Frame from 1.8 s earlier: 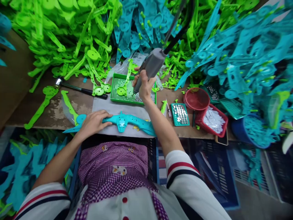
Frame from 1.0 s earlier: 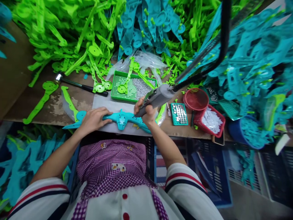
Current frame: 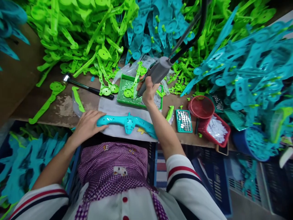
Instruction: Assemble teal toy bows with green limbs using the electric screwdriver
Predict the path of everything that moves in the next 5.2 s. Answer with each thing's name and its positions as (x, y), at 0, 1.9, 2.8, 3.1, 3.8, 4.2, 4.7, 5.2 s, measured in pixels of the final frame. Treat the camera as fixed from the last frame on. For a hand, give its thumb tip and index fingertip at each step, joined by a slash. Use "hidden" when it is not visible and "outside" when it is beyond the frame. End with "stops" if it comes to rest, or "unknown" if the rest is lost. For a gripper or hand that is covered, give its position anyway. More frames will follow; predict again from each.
grey electric screwdriver: (154, 75) (133, 98) (136, 88) (182, 116) (141, 148) (161, 104) (154, 92) (153, 69)
teal toy bow with green limbs: (129, 123) (126, 124) (126, 124) (130, 119) (134, 115) (131, 121) (130, 119) (132, 118)
left hand: (106, 124)/(106, 114) (108, 127)/(104, 114) (93, 115)/(90, 115) (92, 108)/(93, 109) (94, 103)/(95, 107) (96, 122)/(93, 120) (95, 121)/(92, 118) (96, 118)/(93, 117)
right hand: (143, 74)/(136, 75) (122, 104)/(115, 103) (128, 94)/(120, 92) (164, 123)/(127, 101) (111, 165)/(91, 115) (153, 105)/(138, 101) (140, 94)/(129, 93) (144, 67)/(136, 72)

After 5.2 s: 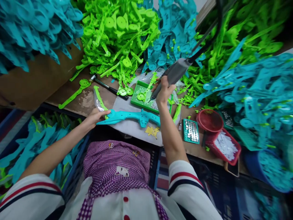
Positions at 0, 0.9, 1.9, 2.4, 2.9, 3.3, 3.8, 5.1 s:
grey electric screwdriver: (170, 76) (169, 83) (132, 89) (120, 89) (121, 93) (161, 101) (177, 87) (135, 54)
teal toy bow with green limbs: (143, 117) (144, 118) (143, 117) (142, 117) (141, 118) (138, 119) (141, 117) (134, 123)
left hand: (112, 111)/(109, 111) (113, 112)/(110, 111) (113, 113)/(110, 109) (111, 113)/(109, 108) (112, 112)/(109, 110) (101, 120)/(97, 118) (101, 121)/(101, 119) (108, 146)/(110, 143)
right hand: (163, 74)/(154, 78) (165, 80)/(155, 84) (118, 95)/(110, 95) (101, 97)/(104, 101) (107, 95)/(108, 100) (151, 101)/(144, 99) (169, 87)/(159, 91) (99, 107)/(104, 86)

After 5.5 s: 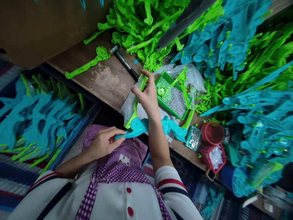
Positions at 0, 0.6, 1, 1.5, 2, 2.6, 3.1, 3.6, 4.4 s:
grey electric screwdriver: (185, 20) (185, 20) (185, 20) (185, 20) outside (214, 82) (208, 87) (251, 106) (147, 93)
teal toy bow with green limbs: (164, 125) (166, 122) (164, 120) (163, 117) (161, 114) (163, 116) stops
left hand: (123, 136)/(127, 133) (124, 132)/(129, 126) (126, 135)/(128, 126) (120, 110)/(118, 111) (120, 107)/(119, 107) (122, 108)/(118, 108) stops
right hand: (132, 88)/(137, 69) (132, 81)/(138, 63) (131, 80)/(136, 65) (160, 84)/(165, 72) (167, 14)/(176, 11) (204, 75)/(187, 77) (200, 81)/(184, 86) (230, 100)/(200, 83) (122, 101)/(123, 102)

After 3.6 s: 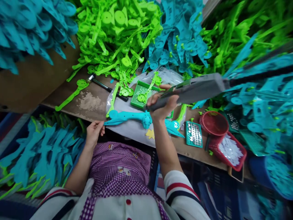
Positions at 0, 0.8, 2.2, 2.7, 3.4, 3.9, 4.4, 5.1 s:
grey electric screwdriver: (188, 93) (113, 106) (121, 110) (142, 95) (170, 77) (170, 83) (183, 98) (151, 99)
left hand: (104, 122)/(102, 124) (103, 121)/(101, 125) (104, 120)/(103, 124) (104, 120)/(102, 124) (105, 123)/(104, 122) (106, 123)/(103, 122) (106, 124)/(99, 115) (125, 122)/(125, 112)
right hand: (168, 94)/(149, 86) (91, 118)/(97, 117) (105, 120)/(102, 112) unknown

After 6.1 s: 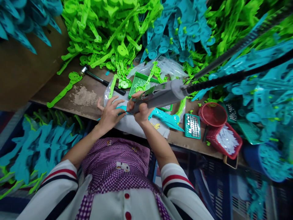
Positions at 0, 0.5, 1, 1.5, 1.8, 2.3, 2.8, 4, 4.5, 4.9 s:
grey electric screwdriver: (159, 97) (142, 89) (142, 94) (179, 77) (177, 77) (182, 76) (221, 112) (204, 108) (237, 107) (213, 99)
teal toy bow with green limbs: (150, 114) (148, 112) (147, 113) (146, 114) (146, 114) (146, 114) (143, 114) stops
left hand: (127, 112)/(123, 113) (123, 115)/(123, 108) (123, 114)/(123, 107) (124, 114)/(123, 106) (123, 115)/(123, 106) (123, 114)/(122, 106) (132, 115)/(135, 107) (135, 113)/(134, 107) (133, 113)/(131, 106) (128, 103)/(124, 94)
right hand: (142, 105)/(129, 96) (119, 96)/(120, 97) (120, 94)/(122, 100) (167, 72)/(160, 75) (168, 74)/(159, 77) (174, 73)/(162, 73) (207, 109)/(187, 91) (185, 107)/(175, 110) (215, 109)/(199, 109) (193, 102)/(191, 105)

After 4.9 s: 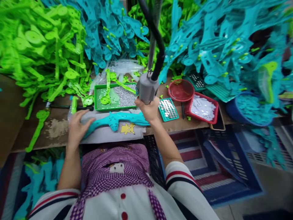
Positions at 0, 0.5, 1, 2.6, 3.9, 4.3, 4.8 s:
grey electric screwdriver: (147, 89) (111, 72) (111, 72) (111, 72) (111, 72) (107, 72) (116, 76)
teal toy bow with green limbs: (113, 120) (113, 125) (108, 125) (104, 125) (104, 123) (105, 124) (105, 124)
left hand: (94, 118)/(89, 111) (74, 123)/(69, 122) (58, 142)/(58, 139) unknown
right hand: (131, 99)/(136, 100) (103, 130)/(105, 128) (81, 138)/(83, 143) (152, 90)/(152, 96) (124, 95)/(134, 77) (97, 88)/(101, 84) (100, 84)/(106, 86)

